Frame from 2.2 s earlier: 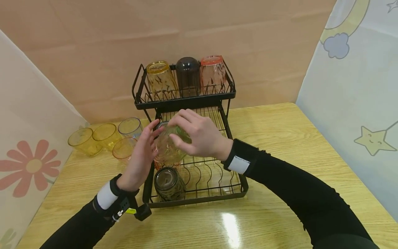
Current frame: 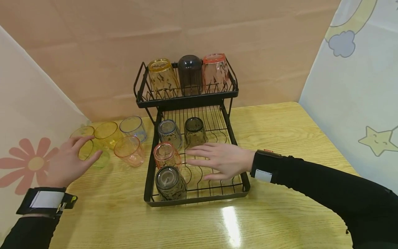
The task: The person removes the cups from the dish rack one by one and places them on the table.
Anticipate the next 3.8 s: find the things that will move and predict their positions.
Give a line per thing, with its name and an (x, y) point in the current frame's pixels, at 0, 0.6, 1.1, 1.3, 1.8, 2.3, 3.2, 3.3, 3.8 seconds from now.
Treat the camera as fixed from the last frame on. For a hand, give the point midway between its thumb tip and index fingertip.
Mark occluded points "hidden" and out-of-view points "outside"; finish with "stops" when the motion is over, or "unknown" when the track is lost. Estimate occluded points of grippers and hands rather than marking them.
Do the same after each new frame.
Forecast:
green translucent cup: (96, 156) (106, 159) (107, 159) (106, 158) (103, 159) stops
left hand: (95, 146) (111, 151) (110, 150) (107, 149) (97, 139) (117, 135) (157, 149) (158, 150) (167, 151)
right hand: (198, 171) (203, 157) (197, 142) (194, 137) (189, 129) (182, 125) (184, 131) (184, 131) (186, 123)

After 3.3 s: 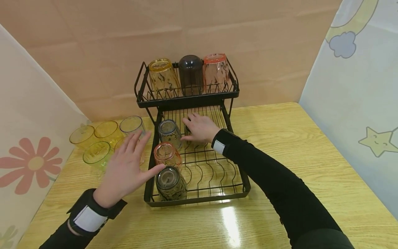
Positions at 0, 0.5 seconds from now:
left hand: (158, 150) (167, 151)
right hand: (185, 131) (186, 123)

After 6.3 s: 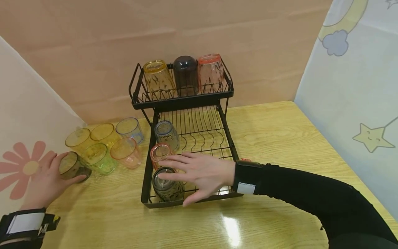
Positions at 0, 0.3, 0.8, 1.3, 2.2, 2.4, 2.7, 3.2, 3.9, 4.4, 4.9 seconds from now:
smoky dark cup: (167, 185) (167, 185) (167, 185) (163, 192) (158, 187) (152, 186) (136, 182) (121, 181) (110, 185) (103, 187) (116, 184)
left hand: (75, 166) (75, 163) (108, 159) (130, 158) (135, 150) (128, 146) (112, 148) (106, 167) (98, 170) (101, 172) (122, 177)
right hand: (171, 193) (157, 197) (147, 201) (153, 198) (144, 185) (135, 181) (123, 178) (111, 178) (136, 195) (170, 190) unknown

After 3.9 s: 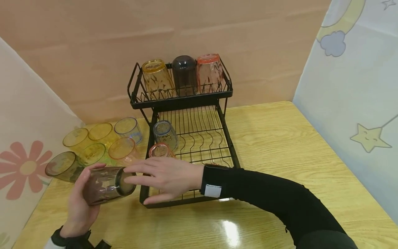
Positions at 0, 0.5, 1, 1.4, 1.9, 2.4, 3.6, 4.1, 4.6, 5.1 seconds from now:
smoky dark cup: (109, 185) (101, 187) (114, 184) (123, 182) (126, 180) (120, 180) stops
pink translucent cup: (161, 151) (161, 151) (161, 151) (161, 151) (161, 151) (161, 151) (159, 163) (158, 162) (161, 154) (165, 149)
left hand: (96, 170) (99, 172) (121, 176) (132, 176) (136, 176) (120, 176) (108, 152) (121, 146) (132, 143) (142, 132)
right hand: (135, 195) (169, 190) unknown

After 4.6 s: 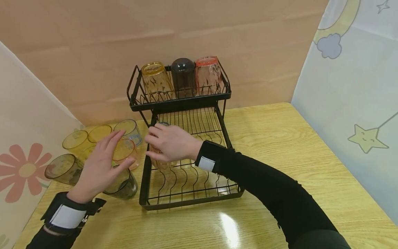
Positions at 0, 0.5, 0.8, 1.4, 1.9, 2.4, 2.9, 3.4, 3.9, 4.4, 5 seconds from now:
pink translucent cup: (160, 154) (159, 149) (151, 148) (148, 152) (121, 167) (73, 181) (75, 182) (89, 185) (91, 184) (91, 184) (87, 183)
left hand: (131, 145) (141, 133) (135, 129) (142, 137) (105, 151) (61, 165) (73, 175) (91, 180) (95, 179) (90, 176) (115, 149)
right hand: (148, 149) (150, 141) (147, 140) (145, 149) (157, 168) (165, 177) (167, 166) (162, 151) (162, 147) (159, 142) (154, 135)

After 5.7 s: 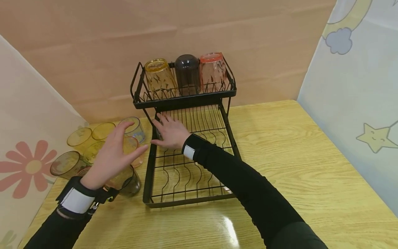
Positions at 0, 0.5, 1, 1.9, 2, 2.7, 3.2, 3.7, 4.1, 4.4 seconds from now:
blue translucent cup: (162, 134) (165, 135) (168, 131) (146, 151) (143, 154) (80, 172) (35, 179) (46, 189) (60, 190) (60, 190)
left hand: (141, 133) (142, 128) (140, 122) (132, 136) (130, 138) (62, 156) (19, 163) (31, 176) (55, 176) (56, 174)
right hand: (152, 131) (156, 129) (157, 123) (139, 134) (137, 138) (164, 162) (190, 159) (201, 152) (202, 147) (199, 139)

